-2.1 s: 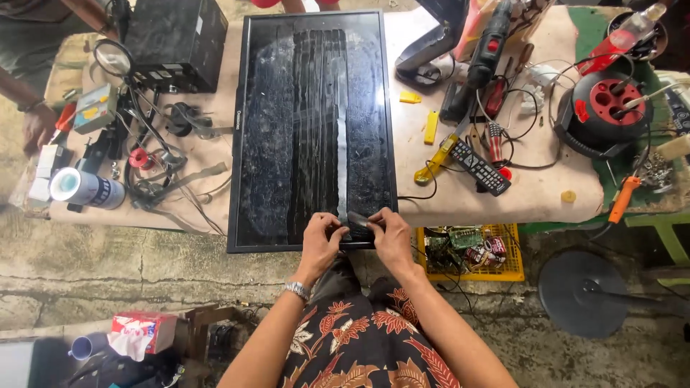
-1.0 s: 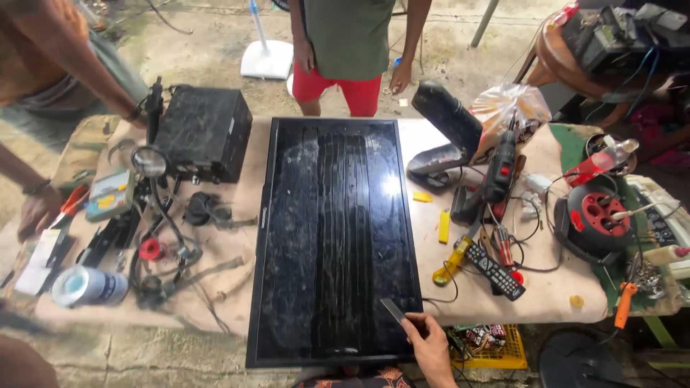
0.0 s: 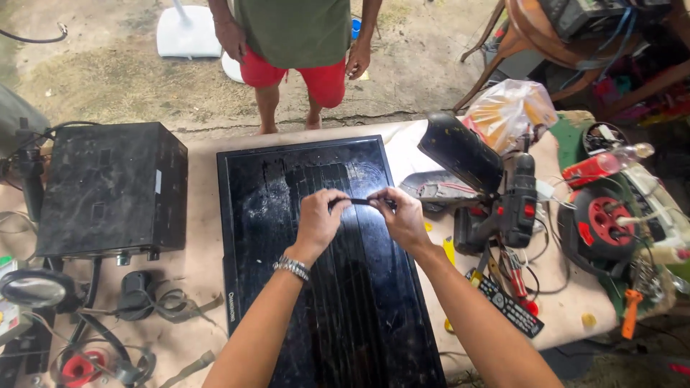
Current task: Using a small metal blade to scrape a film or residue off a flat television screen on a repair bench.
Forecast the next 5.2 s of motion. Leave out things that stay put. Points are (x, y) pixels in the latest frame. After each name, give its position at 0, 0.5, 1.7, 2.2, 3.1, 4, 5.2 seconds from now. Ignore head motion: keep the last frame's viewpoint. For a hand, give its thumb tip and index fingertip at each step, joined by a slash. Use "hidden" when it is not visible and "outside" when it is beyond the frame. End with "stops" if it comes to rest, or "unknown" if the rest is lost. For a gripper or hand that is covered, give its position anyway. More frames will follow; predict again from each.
small metal blade: (359, 202) (347, 154) (348, 176) (355, 192) (367, 243) (378, 316) (387, 372)
left hand: (349, 202)/(350, 199) (339, 156)/(338, 154) (339, 180)/(339, 178) (344, 197)/(345, 197) (359, 242)/(357, 244) (371, 311)/(364, 317) (377, 367)/(371, 370)
right hand: (368, 203)/(368, 198) (353, 152)/(353, 150) (361, 173)/(357, 173) (363, 192)/(362, 192) (378, 241)/(377, 243) (391, 318)/(390, 319) (401, 376)/(400, 376)

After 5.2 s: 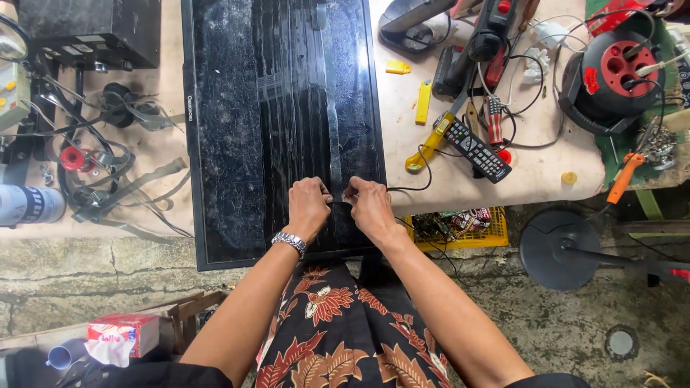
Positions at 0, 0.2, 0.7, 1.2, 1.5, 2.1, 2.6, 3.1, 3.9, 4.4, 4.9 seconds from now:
small metal blade: (337, 198) (338, 211) (342, 244) (344, 247) (351, 238) (371, 211) (378, 206) (401, 199) (375, 168) (333, 61) outside
long grey film strip: (332, 124) (332, 124) (332, 124) (332, 124) (334, 150) (308, 150) outside (61, 117) hidden hidden hidden
left hand: (332, 198)/(325, 199) (333, 207)/(326, 208) (335, 233)/(328, 235) (339, 237)/(332, 238) (335, 233)/(335, 231) (280, 249)/(286, 247) outside outside (241, 154)/(222, 115) (309, 27)/(312, 19) outside
right hand: (347, 198)/(346, 197) (349, 208)/(346, 209) (355, 236)/(351, 238) (356, 243)/(355, 250) (360, 239)/(360, 239) (381, 220)/(384, 217) (386, 215)/(390, 213) (406, 213)/(412, 213) (381, 183)/(387, 180) (343, 67)/(344, 66) (369, 19)/(394, 14)

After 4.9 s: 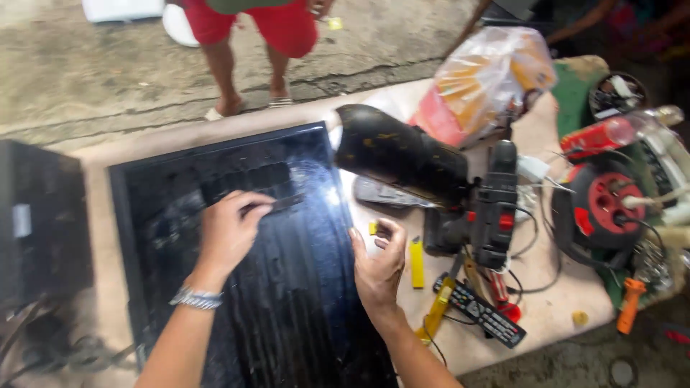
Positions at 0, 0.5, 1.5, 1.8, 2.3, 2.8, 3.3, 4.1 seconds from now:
small metal blade: (285, 203) (263, 224) (242, 249) (246, 249) (336, 235) (399, 211) (403, 211) (353, 206)
black folding desk lamp: (401, 164) (393, 171) (425, 148) (438, 159) (438, 159) (436, 163) (448, 153) (448, 151)
black and red cordless drill: (491, 216) (491, 216) (491, 216) (491, 216) (513, 210) (532, 200) (534, 197) (535, 204)
left hand: (271, 205)/(276, 201) (249, 234)/(253, 227) (229, 261)/(231, 253) (230, 263)/(233, 257) (319, 241)/(329, 233) (409, 199)/(400, 174) (412, 201)/(397, 162) (344, 197)/(352, 162)
right hand: (349, 225)/(377, 214) (361, 202)/(408, 189) (394, 196)/(434, 183) (423, 241)/(475, 261) (444, 224)/(476, 234) (459, 218)/(493, 227) (458, 215)/(502, 220) (362, 206)/(369, 189)

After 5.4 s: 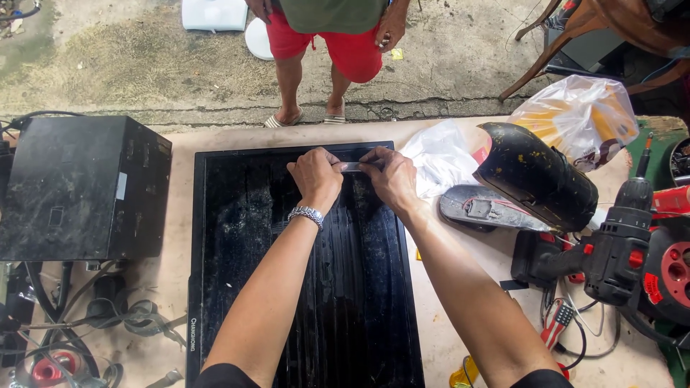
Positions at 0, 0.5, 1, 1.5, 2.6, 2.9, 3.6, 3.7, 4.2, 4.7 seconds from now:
small metal blade: (350, 167) (352, 169) (357, 189) (360, 213) (364, 309) (365, 318) (368, 309) (365, 311) (367, 304) (367, 319)
long grey film strip: hidden hidden hidden hidden (363, 298) (363, 298) (365, 272) stops
left hand: (342, 167)/(338, 167) (338, 170)/(337, 171) (340, 187)/(339, 185) (343, 212)/(341, 210) (343, 297)/(346, 291) (347, 312)/(352, 304) (367, 248)/(380, 255) (348, 274)/(349, 274) (358, 294)/(351, 297) (357, 310)/(350, 313)
right hand: (362, 166)/(362, 161) (362, 170)/(362, 169) (364, 186)/(365, 185) (370, 212)/(369, 211) (377, 321)/(376, 322) (381, 324)/(382, 323) (385, 317)/(384, 312) (384, 317)/(384, 312) (379, 313)/(381, 312) (380, 334)/(383, 334)

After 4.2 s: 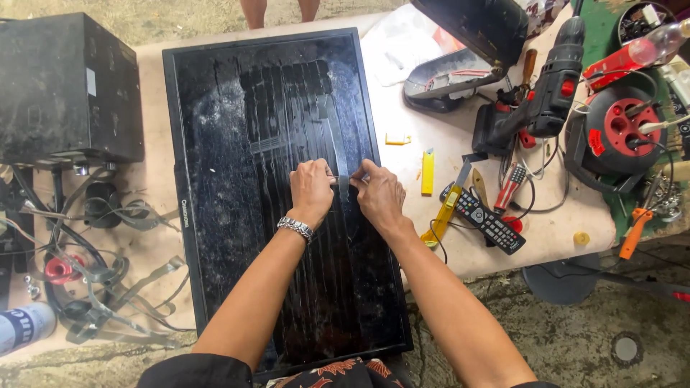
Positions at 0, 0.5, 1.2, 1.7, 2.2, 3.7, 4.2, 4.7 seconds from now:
small metal blade: (343, 180) (345, 194) (349, 233) (355, 268) (359, 300) (390, 318) (407, 297) (421, 279)
long grey film strip: (336, 145) (336, 145) (336, 145) (336, 145) (336, 145) (347, 231) (324, 262) (82, 248)
left hand: (336, 177)/(329, 181) (337, 195)/(330, 198) (343, 231)/(334, 229) (342, 265)/(337, 258) (345, 294)/(340, 290) (369, 332)/(362, 332) (306, 320)/(301, 320) (121, 296)/(112, 285)
right hand: (352, 179)/(354, 179) (355, 197)/(357, 197) (359, 237)/(362, 237) (364, 274)/(368, 274) (369, 308)/(373, 308) (409, 327)/(408, 327) unknown

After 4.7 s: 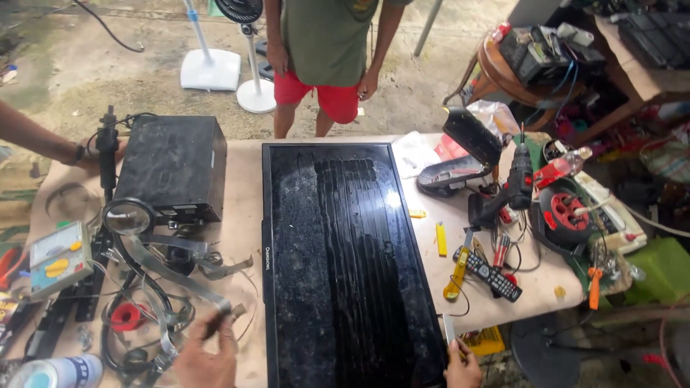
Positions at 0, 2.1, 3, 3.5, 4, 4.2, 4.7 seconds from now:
small metal blade: (448, 329) (407, 215) hidden hidden (371, 273) (388, 228) (376, 154)
left hand: (227, 322)/(219, 313) (405, 209)/(405, 196) (398, 227)/(393, 211) unknown
right hand: (453, 339)/(452, 345) (416, 225)/(415, 222) unknown

